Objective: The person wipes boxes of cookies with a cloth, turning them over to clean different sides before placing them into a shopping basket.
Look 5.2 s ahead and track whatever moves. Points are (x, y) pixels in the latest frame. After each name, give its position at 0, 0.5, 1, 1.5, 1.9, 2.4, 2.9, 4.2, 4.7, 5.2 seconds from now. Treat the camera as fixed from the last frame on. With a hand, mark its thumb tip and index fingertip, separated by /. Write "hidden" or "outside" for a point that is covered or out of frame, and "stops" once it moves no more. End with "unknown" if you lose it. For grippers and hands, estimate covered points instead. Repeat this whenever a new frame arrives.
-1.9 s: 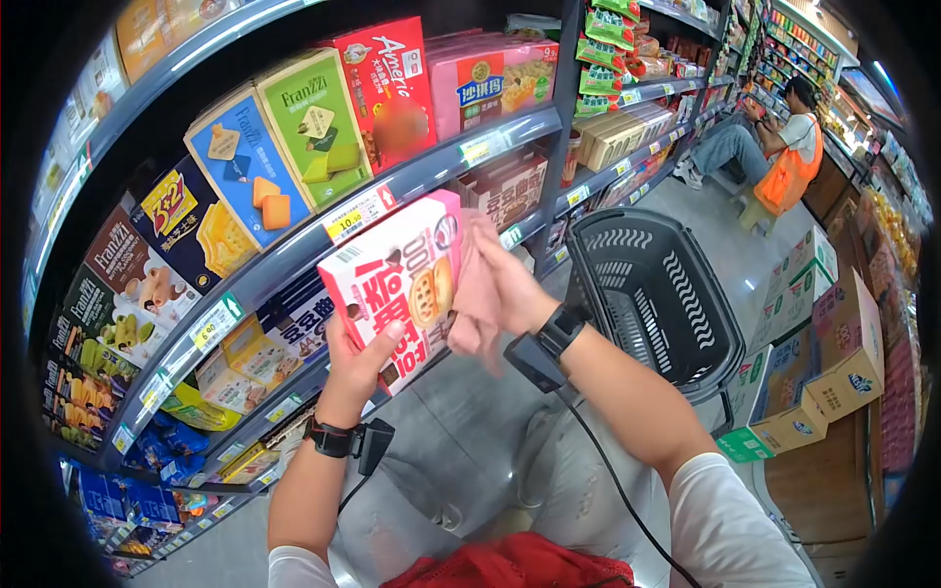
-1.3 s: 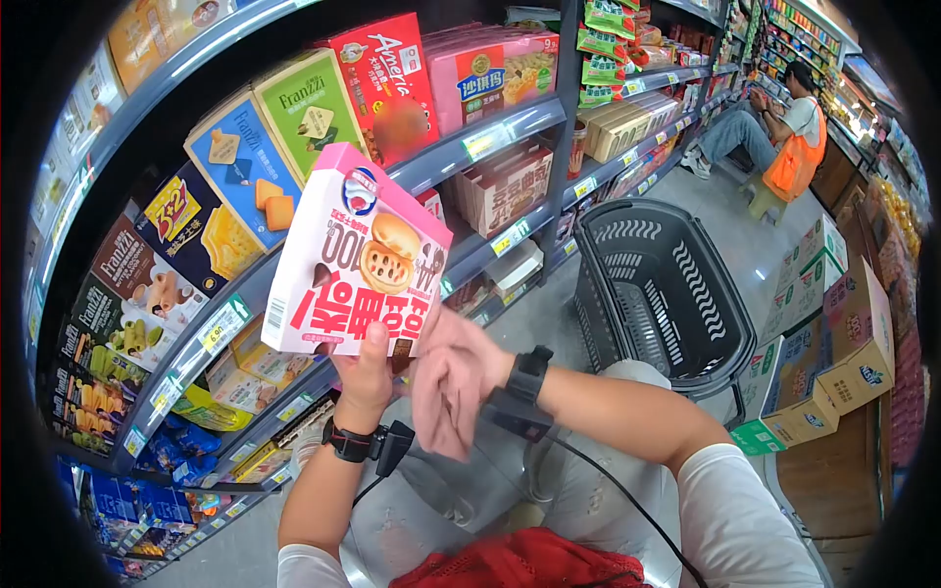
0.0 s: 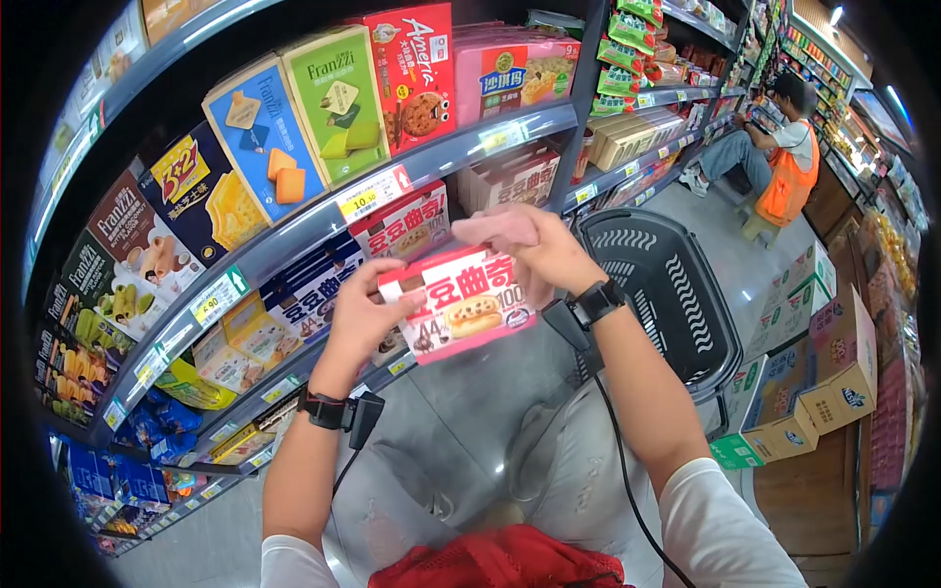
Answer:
pink and white cookie box: (459, 304) (442, 323) (452, 259) (442, 341) (422, 285) (394, 230) (681, 224) hidden hidden hidden
pink cloth: (500, 231) (441, 275) (488, 238) (478, 276) (502, 252) (518, 288) (755, 193) hidden (642, 232) (393, 318)
left hand: (421, 295)/(408, 270) (446, 326)/(431, 299) (379, 261)/(428, 284) (396, 277)/(438, 273) (391, 282)/(379, 235) (295, 299)/(332, 247) (470, 341)/(474, 318) (465, 335)/(469, 314) (478, 342)/(475, 303) (400, 305)/(395, 273)
right hand: (501, 248)/(486, 218) (451, 310)/(413, 266) (486, 266)/(476, 226) (425, 293)/(437, 221) (482, 228)/(461, 238) (548, 229)/(490, 227) (720, 219)/(722, 195) (603, 332)/(605, 335) (645, 212)/(618, 208) (446, 289)/(426, 240)

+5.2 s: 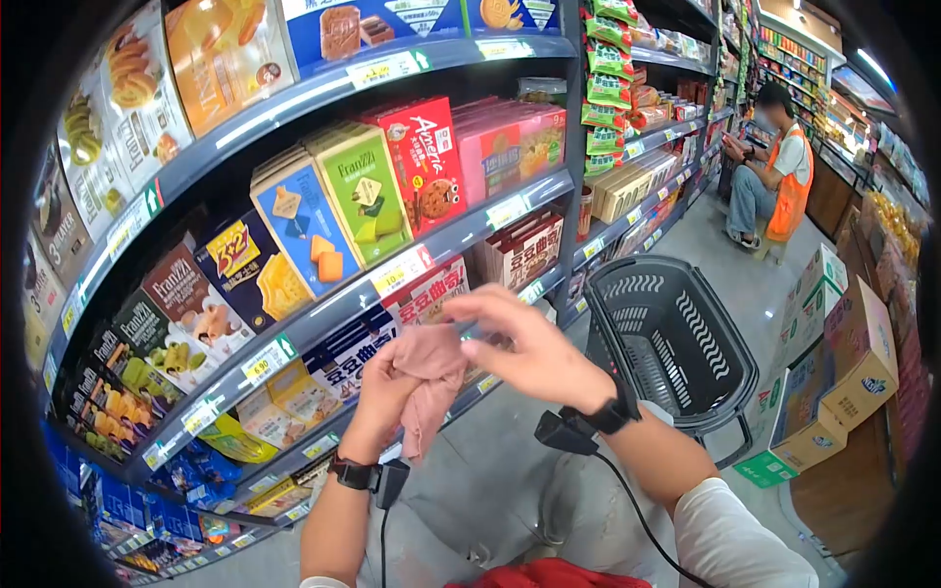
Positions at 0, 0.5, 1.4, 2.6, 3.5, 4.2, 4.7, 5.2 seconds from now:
pink cloth: (426, 375) (451, 374) (479, 315) (492, 305) (457, 299) (475, 292) (488, 289) (482, 333)
pink and white cookie box: (431, 298) (431, 298) (431, 298) (456, 286) (431, 305) (444, 304) (453, 313) (471, 392)
left hand: (431, 363)/(426, 337) (443, 368)/(443, 344) (451, 353)/(464, 328) (441, 305)/(442, 279) (431, 326)/(427, 289) (376, 358)/(378, 311) (392, 334)/(376, 296) (478, 388)/(480, 361)
right hand: (468, 346)/(449, 309) (622, 578)/(590, 586) (470, 344)/(475, 315) (488, 327)/(492, 302) (464, 310)/(463, 279) (477, 304)/(477, 275) (487, 302)/(485, 284) (491, 358)/(484, 346)

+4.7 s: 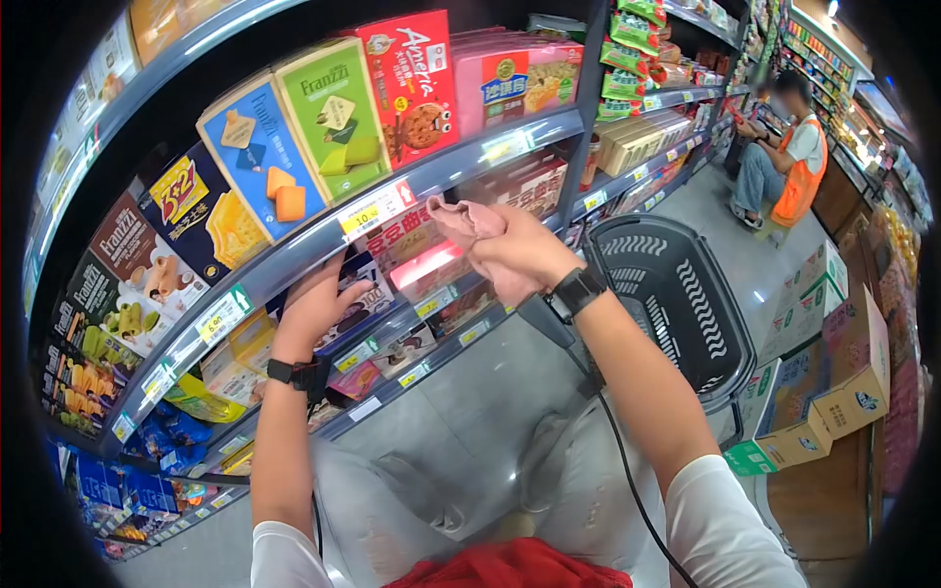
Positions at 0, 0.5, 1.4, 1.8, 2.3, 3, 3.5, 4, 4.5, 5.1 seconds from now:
pink cloth: (478, 235) (467, 290) (465, 253) (497, 302) (488, 330) (533, 272) (535, 208) (494, 253) (469, 261) (485, 279)
pink and white cookie box: (434, 262) (449, 361) (433, 311) (434, 305) (398, 288) (456, 287) (482, 299) (477, 331) (456, 323) (454, 327)
left hand: (364, 283)/(348, 239) (459, 358)/(463, 320) (409, 300)/(429, 287) (425, 331)/(411, 282) (395, 361)/(370, 316) (442, 349)/(442, 311) (470, 341)/(462, 297) (454, 346)/(442, 323) (450, 324)/(437, 296) (447, 330)/(431, 302)
right hand: (476, 250)/(475, 229) (476, 321)/(469, 304) (449, 280)/(463, 237) (488, 250)/(451, 260) (492, 266)/(452, 255) (546, 220)/(492, 218) (536, 236)/(525, 222) (491, 269)/(488, 237) (470, 308)/(469, 260) (499, 325)/(496, 304)

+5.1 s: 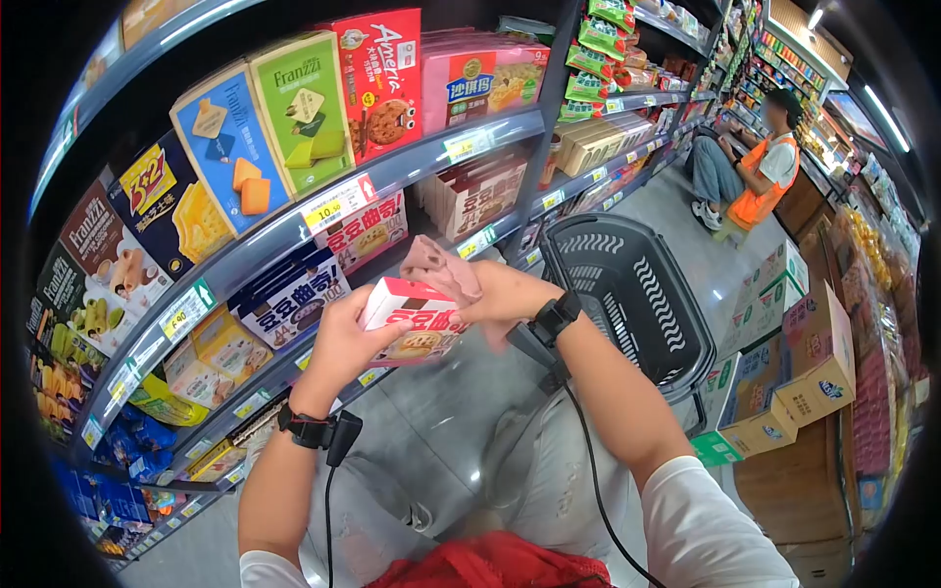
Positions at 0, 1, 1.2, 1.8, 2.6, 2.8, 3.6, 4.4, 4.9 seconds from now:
pink cloth: (444, 273) (445, 284) (400, 290) (453, 319) (469, 344) (475, 254) hidden (425, 352) (451, 363)
pink and white cookie box: (415, 320) (393, 321) (385, 336) (388, 313) (348, 293) (385, 320) (421, 321) (648, 253) (618, 338)
left hand: (408, 324)/(392, 297) (365, 284)/(399, 273) (365, 293)/(393, 284) (368, 310)/(391, 288) (320, 369)/(331, 308) (307, 328)/(357, 285) (366, 293)/(401, 287) (424, 326)/(437, 306) (450, 343)/(443, 296)
right hand: (459, 319)/(455, 298) (418, 294)/(422, 252) (391, 325)/(398, 284) (435, 255)/(408, 269) (427, 294)/(414, 298) (450, 254)/(446, 234) (480, 247)/(470, 236) (673, 263)/(666, 223) (617, 331)/(620, 326)

